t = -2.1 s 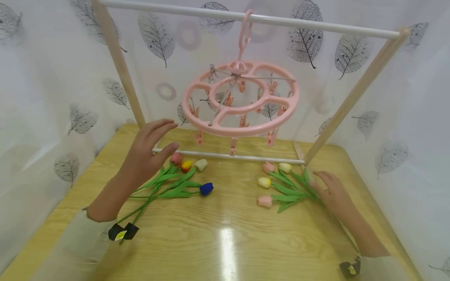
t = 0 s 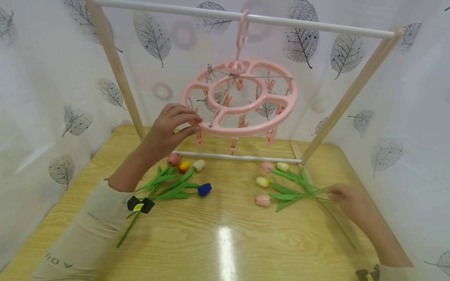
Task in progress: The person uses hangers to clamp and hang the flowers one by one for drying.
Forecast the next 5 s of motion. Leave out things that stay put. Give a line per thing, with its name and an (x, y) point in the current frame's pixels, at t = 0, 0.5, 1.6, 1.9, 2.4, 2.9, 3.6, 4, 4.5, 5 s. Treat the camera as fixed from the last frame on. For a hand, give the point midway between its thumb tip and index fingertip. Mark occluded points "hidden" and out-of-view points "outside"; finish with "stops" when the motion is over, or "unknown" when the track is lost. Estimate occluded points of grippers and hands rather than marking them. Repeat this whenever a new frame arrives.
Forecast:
pale pink tulip: (293, 179) (279, 174) (238, 187) (232, 188) (232, 189) (232, 191) (238, 188) (239, 190) (241, 188) (242, 185)
left hand: (199, 126) (199, 127) (228, 181) (235, 183) (236, 190) (236, 192) (239, 187) (241, 189) (242, 190) (242, 186)
right hand: (329, 195) (314, 187) (273, 188) (267, 188) (264, 185) (274, 176) (250, 185) (247, 178) (247, 174) (248, 171)

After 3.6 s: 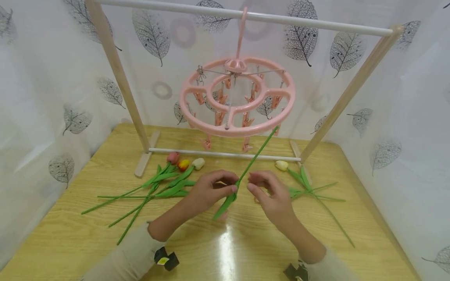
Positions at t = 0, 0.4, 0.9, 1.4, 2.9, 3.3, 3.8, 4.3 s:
pale pink tulip: (237, 186) (238, 187) (240, 186) (241, 183) (236, 163) stops
left hand: (238, 185) (240, 187) (241, 188) (241, 184) (235, 162) stops
right hand: (249, 183) (246, 176) (246, 172) (247, 169) (253, 149) (255, 148) (251, 150) (250, 152)

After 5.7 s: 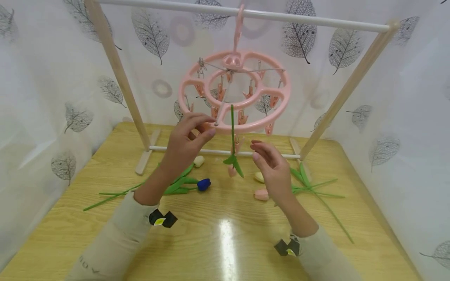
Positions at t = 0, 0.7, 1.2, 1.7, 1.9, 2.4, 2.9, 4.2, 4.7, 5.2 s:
pale pink tulip: (298, 191) (298, 191) (298, 191) (298, 191) (298, 191) (297, 191) (297, 188) (270, 189) (248, 191) (240, 188)
left hand: (215, 127) (213, 125) (208, 122) (206, 120) (206, 120) (205, 120) (204, 120) (211, 148) (245, 180) (249, 187)
right hand: (253, 149) (291, 170) (315, 181) (320, 184) (317, 186) (315, 189) (318, 190) (295, 184) (273, 180) (264, 178)

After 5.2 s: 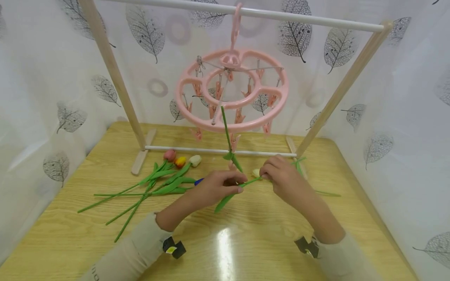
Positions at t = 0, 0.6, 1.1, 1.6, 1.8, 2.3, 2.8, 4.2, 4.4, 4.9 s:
pale pink tulip: (238, 187) (240, 182) (240, 176) (242, 176) (242, 176) (239, 171) (237, 170) (231, 152) stops
left hand: (246, 186) (245, 180) (243, 174) (244, 175) (243, 176) (239, 173) (237, 171) (233, 151) stops
right hand: (261, 176) (260, 163) (266, 150) (264, 149) (263, 149) (276, 130) (272, 116) (255, 133) (254, 135) (253, 137)

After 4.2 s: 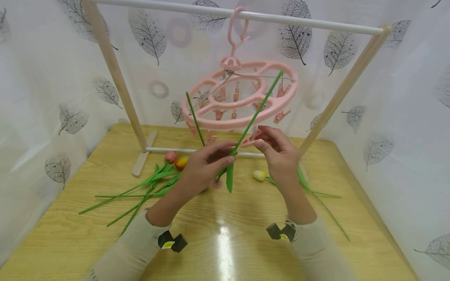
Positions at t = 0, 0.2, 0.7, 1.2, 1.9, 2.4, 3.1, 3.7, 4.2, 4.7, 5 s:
pale pink tulip: (233, 153) (233, 151) (236, 152) (237, 153) (241, 152) (243, 151) (246, 154) stops
pale yellow tulip: (271, 180) (271, 180) (271, 180) (271, 180) (271, 180) (271, 180) (271, 180) (271, 180) (271, 180) (271, 180) (303, 189)
left hand: (235, 152) (235, 150) (238, 151) (238, 151) (231, 147) (229, 130) (230, 128) (224, 127) stops
right hand: (257, 134) (255, 136) (255, 139) (252, 138) (254, 135) (254, 133) (263, 139) (302, 161) (320, 183) (321, 191) (321, 192)

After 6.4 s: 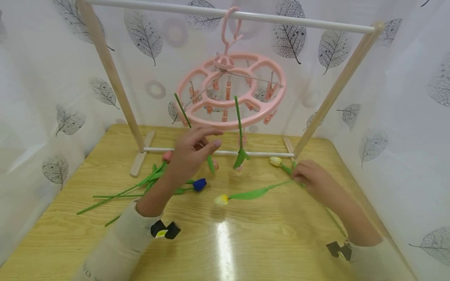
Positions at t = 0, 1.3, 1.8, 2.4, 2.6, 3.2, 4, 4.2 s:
pale yellow tulip: (264, 190) (237, 189) (236, 180) (240, 177) (241, 177) (238, 175) stops
left hand: (222, 140) (242, 186) (239, 178) (241, 176) (242, 176) (240, 175) stops
right hand: (293, 181) (258, 169) (263, 151) (249, 151) (250, 150) (272, 129) (272, 113) (273, 118)

